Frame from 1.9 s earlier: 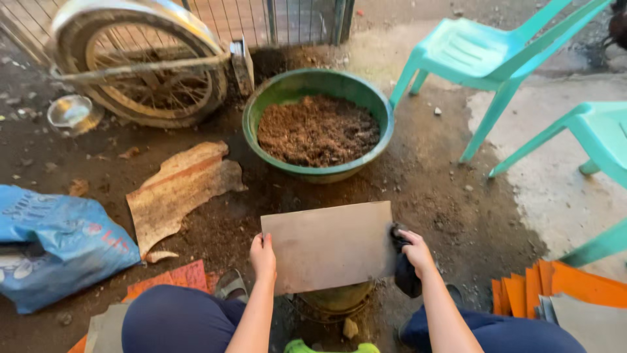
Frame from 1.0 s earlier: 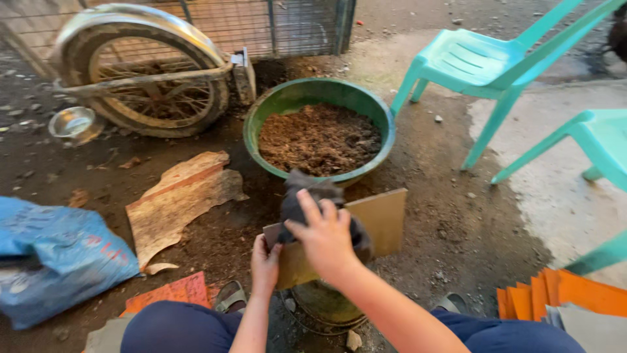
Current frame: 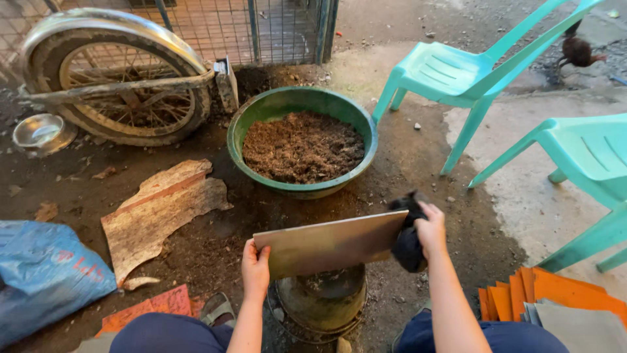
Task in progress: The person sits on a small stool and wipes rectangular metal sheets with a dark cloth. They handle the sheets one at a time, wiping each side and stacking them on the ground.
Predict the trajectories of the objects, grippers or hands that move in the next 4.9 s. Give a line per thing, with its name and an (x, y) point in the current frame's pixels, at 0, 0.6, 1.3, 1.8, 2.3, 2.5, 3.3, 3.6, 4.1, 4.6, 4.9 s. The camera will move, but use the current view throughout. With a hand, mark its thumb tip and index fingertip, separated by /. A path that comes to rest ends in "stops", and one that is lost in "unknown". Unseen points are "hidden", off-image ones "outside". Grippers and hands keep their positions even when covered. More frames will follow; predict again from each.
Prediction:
gray rectangular metal sheet: (330, 245) (353, 208) (362, 210) (363, 207) (349, 198) (319, 202) (308, 264) (321, 252) (330, 254) (333, 260) (350, 252)
dark cloth: (409, 233) (467, 196) (428, 161) (398, 215) (382, 271) (405, 248) (337, 235) (411, 262) (417, 245) (380, 221) (291, 262)
left hand: (269, 237)/(267, 230) (285, 236)/(280, 225) (387, 164)/(370, 140) (374, 170)/(356, 171) (347, 171)/(328, 168) (267, 180)/(262, 185) (262, 253)/(266, 266) (263, 247)/(261, 248) (298, 291)/(306, 284) (291, 270)/(293, 271) (287, 265)/(291, 263)
right hand: (412, 221)/(414, 197) (447, 190)/(434, 179) (404, 161)/(398, 156) (410, 193)/(420, 173) (393, 255)/(394, 237) (417, 233)/(425, 217) (337, 252)/(327, 242) (416, 241)/(414, 226) (428, 232)/(439, 215) (391, 223)/(384, 201) (285, 285)/(273, 277)

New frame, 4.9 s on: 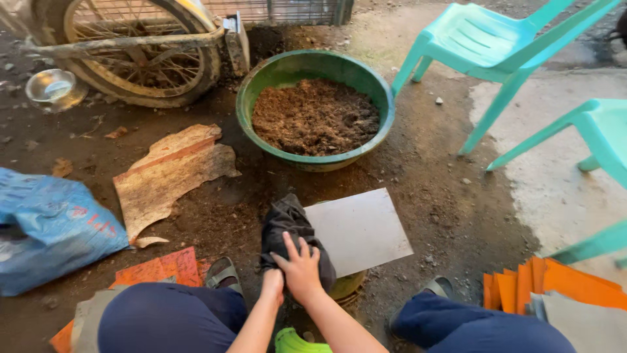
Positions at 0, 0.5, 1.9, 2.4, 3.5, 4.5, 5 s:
gray rectangular metal sheet: (353, 233) (336, 234) (341, 240) (321, 245) (325, 258) (320, 264) (311, 252)
dark cloth: (292, 238) (418, 228) (302, 236) (417, 248) (406, 237) (350, 222) (343, 211)
left hand: (287, 241)/(292, 239) (286, 239)/(285, 240) (266, 238)/(267, 242) (264, 254)/(261, 262) (342, 305)/(344, 315) (268, 250)/(266, 268) (261, 243)/(257, 258)
right hand: (285, 260)/(273, 252) (410, 227)/(404, 214) (292, 259)/(285, 250) (421, 244)/(419, 224) (417, 230)/(421, 208) (344, 238)/(336, 228) (332, 225)/(324, 216)

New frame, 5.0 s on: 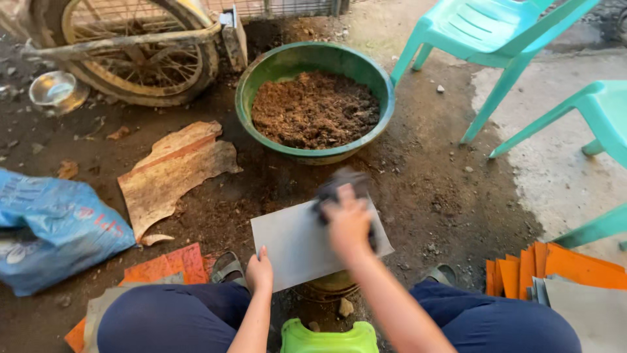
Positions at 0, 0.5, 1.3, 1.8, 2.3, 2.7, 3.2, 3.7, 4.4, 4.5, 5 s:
gray rectangular metal sheet: (313, 243) (321, 241) (316, 240) (311, 201) (318, 177) (271, 184) (296, 191) (267, 186) (407, 202) (513, 208) outside
dark cloth: (343, 201) (404, 220) (373, 198) (386, 231) (343, 235) (331, 224) (318, 189) (337, 216) (452, 298) stops
left hand: (263, 235)/(260, 250) (263, 238)/(267, 258) (257, 232)/(263, 244) (235, 219)/(246, 223) (264, 220)/(283, 221) (279, 219)/(289, 230) (265, 229)/(281, 236) (223, 231)/(235, 233) (285, 204)/(292, 193) (290, 205)/(291, 195) (276, 204)/(272, 193)
right hand: (333, 215)/(324, 207) (409, 234)/(401, 218) (371, 206)/(362, 198) (400, 216)/(406, 197) (334, 243)/(346, 210) (343, 229)/(339, 205) (337, 201)/(343, 177) (343, 233)/(340, 210) (438, 243)/(436, 228) (547, 268)/(546, 254) outside

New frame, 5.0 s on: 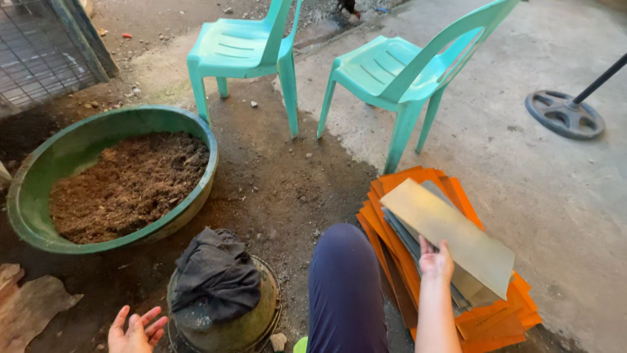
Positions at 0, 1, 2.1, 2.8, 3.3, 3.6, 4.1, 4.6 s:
gray rectangular metal sheet: (449, 233) hidden hidden hidden hidden hidden (378, 206) (378, 206)
dark cloth: (218, 275) (218, 264) (220, 261) (250, 228) (253, 198) (167, 307) (288, 226) (179, 294)
gray rectangular metal sheet: hidden outside outside outside (201, 280) (222, 269) (208, 284) (223, 271)
left hand: (132, 307)/(121, 299) outside outside outside (147, 337)/(159, 334) (140, 333)/(150, 343) (146, 332)/(154, 347) (143, 326)/(144, 336)
right hand: (448, 231)/(444, 222) (202, 298)/(189, 256) (211, 286)/(196, 256) (241, 217)/(246, 191) (246, 197)/(253, 164) (181, 304)/(150, 291) (274, 221)/(268, 214) (180, 309)/(163, 311)

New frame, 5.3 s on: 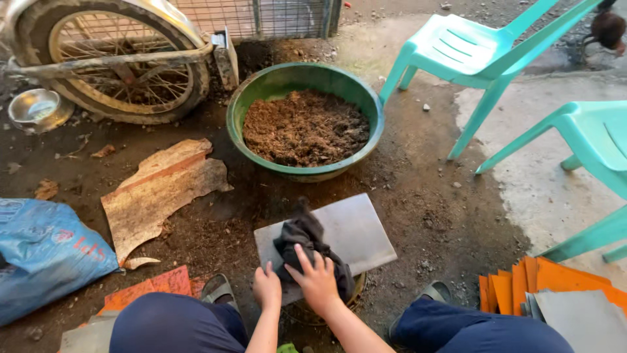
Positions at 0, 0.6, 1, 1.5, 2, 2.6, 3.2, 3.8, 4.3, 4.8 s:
dark cloth: (310, 250) (410, 245) (406, 242) (407, 242) (340, 219) (399, 217) (309, 243) (371, 216) (367, 212) (412, 239)
gray rectangular metal sheet: (335, 243) (320, 246) (329, 240) (318, 240) (316, 251) (324, 251) (336, 249) (319, 257) (322, 259) (326, 254)
left hand: (271, 250)/(268, 262) (341, 314)/(345, 328) (299, 210)/(284, 209) (277, 199)/(273, 198) (246, 246)/(229, 250) (260, 253)/(259, 264) (262, 243)/(258, 255) (266, 244)/(261, 256) (265, 249)/(260, 255) (272, 227)/(275, 233)
right hand: (304, 267)/(292, 257) (419, 231)/(422, 208) (414, 229)/(418, 207) (413, 231)/(415, 208) (333, 226)/(322, 216) (385, 209)/(389, 206) (302, 270)/(292, 260) (355, 224)/(348, 220) (348, 209)/(346, 207) (422, 225)/(423, 205)

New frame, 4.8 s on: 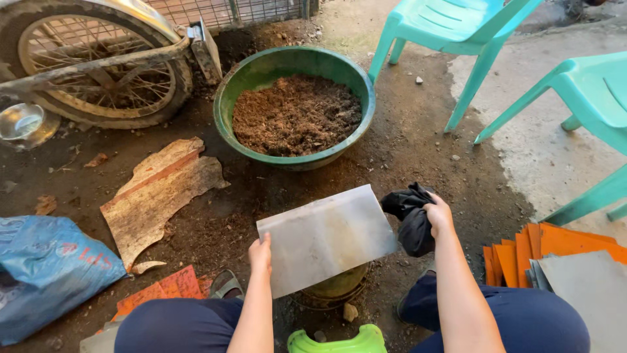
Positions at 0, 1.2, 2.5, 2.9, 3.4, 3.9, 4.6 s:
dark cloth: (411, 218) (410, 197) (396, 205) (291, 235) (414, 184) (330, 200) (364, 197)
gray rectangular metal sheet: (326, 240) (322, 211) (317, 235) (329, 228) (317, 238) (315, 240) (325, 240)
left hand: (268, 219)/(273, 225) (259, 222)/(261, 219) (253, 255)/(250, 252) (277, 248)/(278, 245) (251, 233)/(254, 239) (257, 236)/(256, 251) (341, 327)/(348, 326)
right hand: (420, 202)/(419, 182) (421, 178)/(415, 155) (404, 199)/(393, 174) (286, 257)/(276, 249) (407, 185)/(396, 172) (316, 204)/(310, 200) (367, 203)/(353, 188)

